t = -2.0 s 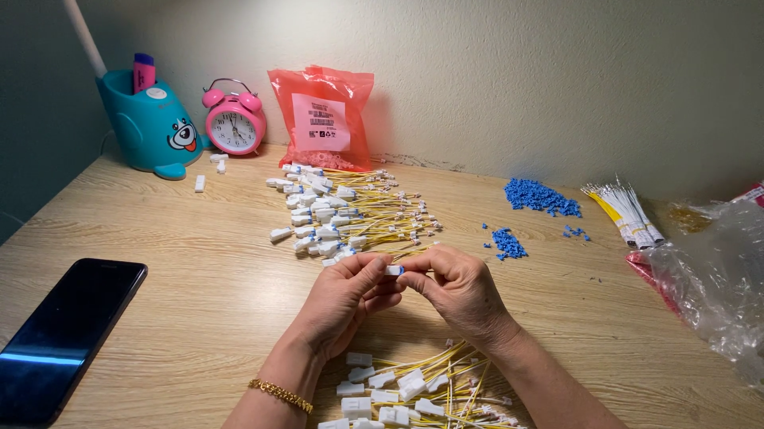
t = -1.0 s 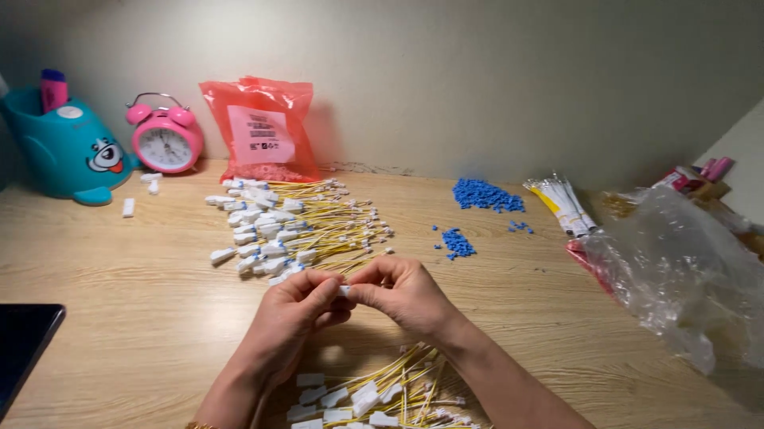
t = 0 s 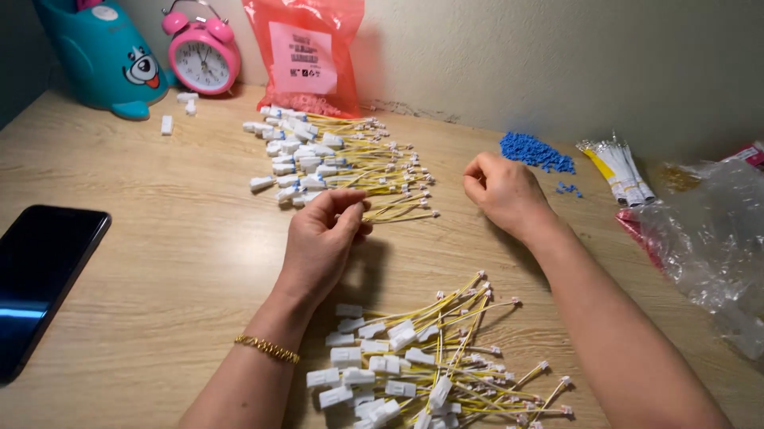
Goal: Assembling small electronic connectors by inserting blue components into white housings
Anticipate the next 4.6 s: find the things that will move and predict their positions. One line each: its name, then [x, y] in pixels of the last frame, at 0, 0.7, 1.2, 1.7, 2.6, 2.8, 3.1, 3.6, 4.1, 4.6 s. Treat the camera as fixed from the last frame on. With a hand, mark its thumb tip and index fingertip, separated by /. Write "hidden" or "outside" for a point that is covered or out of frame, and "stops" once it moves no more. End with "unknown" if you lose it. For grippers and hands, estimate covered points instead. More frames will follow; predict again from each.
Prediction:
white connector with yellow wires: [402, 330] [400, 344] [398, 340] [411, 255] [396, 220] [395, 223] [395, 224] [390, 218] [394, 222] [394, 223]
left hand: [362, 207]/[364, 194] [370, 213]/[376, 202] [371, 213]/[378, 203] [376, 210]/[388, 211] [392, 224]/[401, 219] [396, 224]/[405, 225] [396, 224]/[402, 232] [382, 216]/[391, 217] [386, 221]/[394, 216] [386, 222]/[391, 217]
right hand: [468, 179]/[469, 179] [408, 350]/[416, 333] [412, 345]/[427, 334] [425, 263]/[433, 265] [411, 225]/[399, 211] [402, 227]/[394, 215] [403, 229]/[393, 220] [404, 226]/[406, 216] [400, 229]/[397, 222] [401, 229]/[404, 223]

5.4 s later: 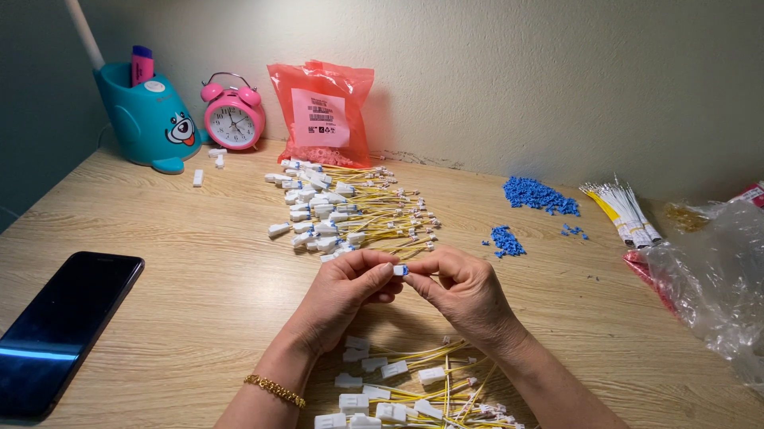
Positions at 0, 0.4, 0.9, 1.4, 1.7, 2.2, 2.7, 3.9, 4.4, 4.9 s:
white connector with yellow wires: [399, 271] [401, 275] [402, 278] [389, 264] [377, 258] hidden hidden hidden hidden hidden
white connector with yellow wires: [394, 369] [394, 369] [394, 369] [394, 369] [394, 368] [398, 336] [402, 305] [400, 267] [405, 271] [395, 263]
small blue insert: [405, 271] [405, 275] [405, 276] [393, 263] [384, 256] hidden hidden hidden hidden hidden
left hand: [392, 268]/[398, 265] [396, 271]/[401, 262] [395, 276]/[401, 265] [389, 262]/[390, 251] [380, 254]/[380, 241] [388, 256]/[396, 245] [390, 257]/[403, 259] [394, 269]/[397, 265] [403, 270]/[403, 270] [392, 263]/[395, 252]
right hand: [407, 277]/[403, 270] [403, 280]/[401, 271] [404, 277]/[400, 272] [407, 281]/[411, 274] [404, 384]/[415, 365] [405, 371]/[419, 356] [417, 312]/[425, 319] [502, 236]/[491, 232] [487, 234]/[484, 241] [418, 263]/[414, 252]

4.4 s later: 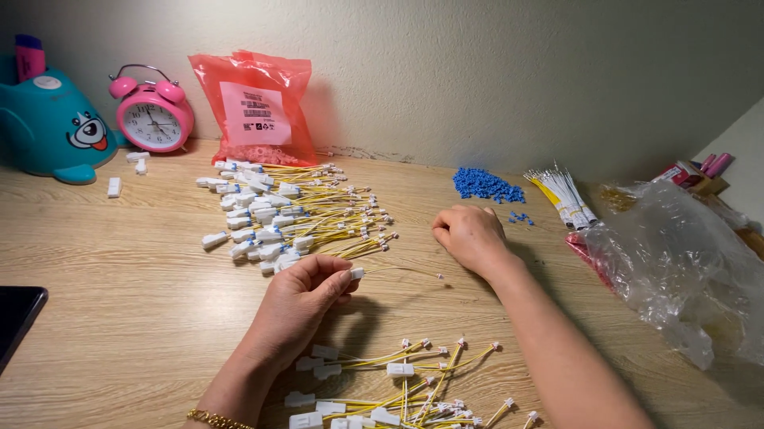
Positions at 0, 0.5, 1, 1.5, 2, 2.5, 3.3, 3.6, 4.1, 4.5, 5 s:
small blue insert: hidden [367, 260] [364, 262] [362, 263] [357, 264] [358, 265] [356, 266] [356, 271] [356, 278] stops
left hand: [353, 274]/[353, 274] [342, 268]/[345, 254] [354, 271]/[353, 257] [348, 270]/[350, 255] [339, 266]/[345, 255] [341, 267]/[348, 254] [340, 267]/[345, 255] [351, 272]/[355, 257] [337, 271]/[345, 260] [336, 272]/[346, 262] [337, 275]/[346, 266]
right hand: [439, 228]/[436, 235] [367, 266]/[364, 254] [356, 269]/[362, 257] [360, 267]/[361, 259] [360, 271]/[355, 258] [361, 269]/[359, 261] [356, 274]/[353, 260] [362, 271]/[363, 267] [354, 285]/[348, 271] [354, 281]/[351, 272] [355, 285]/[354, 273]

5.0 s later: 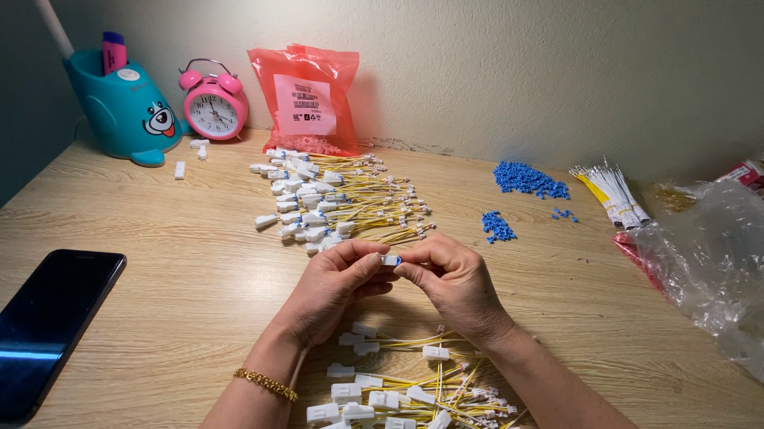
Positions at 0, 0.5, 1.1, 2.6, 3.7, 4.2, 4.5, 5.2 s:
white connector with yellow wires: [366, 348] [366, 348] [366, 348] [370, 359] [383, 259] [378, 253] stops
left hand: [379, 257]/[388, 249] [378, 256]/[385, 247] [376, 254]/[384, 244] [365, 240]/[365, 222] [379, 255]/[386, 253] [378, 261]/[387, 245] [380, 255]/[387, 247] [373, 249]/[380, 238]
right hand: [397, 266]/[396, 255] [394, 262]/[395, 247] [395, 262]/[394, 254] [389, 358]/[403, 348] [499, 236]/[493, 235] [506, 240]/[490, 236] [485, 261]/[487, 257] [472, 233]/[462, 226]

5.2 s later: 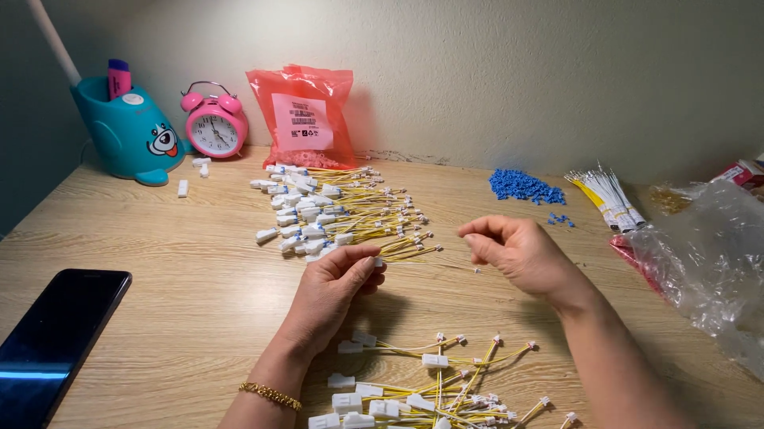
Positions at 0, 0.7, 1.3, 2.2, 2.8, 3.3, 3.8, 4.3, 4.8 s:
white connector with yellow wires: [376, 262] [391, 257] [393, 259] stops
left hand: [373, 260]/[379, 249] [388, 264]/[395, 250] [391, 265]/[398, 252] [400, 268]/[396, 250] [392, 264]/[395, 252] [385, 260]/[392, 252] stops
right hand: [470, 242]/[460, 235] [408, 258]/[409, 252] [406, 260]/[399, 255] [407, 255]/[405, 253] [407, 261]/[404, 256] [403, 271]/[396, 262] [396, 273]/[395, 255] [404, 267]/[404, 255] [402, 266]/[401, 252]

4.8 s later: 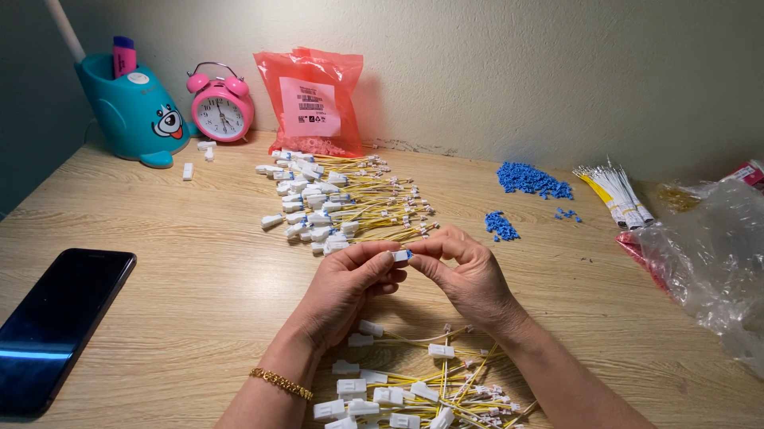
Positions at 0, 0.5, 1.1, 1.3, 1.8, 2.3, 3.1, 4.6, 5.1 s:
white connector with yellow wires: [400, 255] [396, 252] [395, 255] [395, 255] [365, 238] hidden hidden hidden hidden
white connector with yellow wires: [361, 340] [361, 340] [361, 340] [361, 340] [361, 340] [372, 306] [389, 257] [389, 252] [402, 264]
small blue insert: [409, 254] [403, 251] [400, 254] [399, 254] [368, 235] hidden hidden hidden hidden
left hand: [390, 255]/[398, 245] [386, 251]/[392, 241] [388, 253]/[394, 243] [389, 253]/[393, 244] [360, 233]/[364, 224] [357, 228]/[367, 230] [388, 263]/[392, 253] [387, 253]/[389, 240] [403, 265]/[406, 255]
right hand: [408, 259]/[407, 244] [404, 261]/[403, 252] [403, 267]/[400, 256] [401, 266]/[399, 254] [390, 329]/[389, 316] [407, 317]/[415, 322] [525, 234]/[505, 231] [443, 253]/[449, 253] [409, 267]/[407, 260]

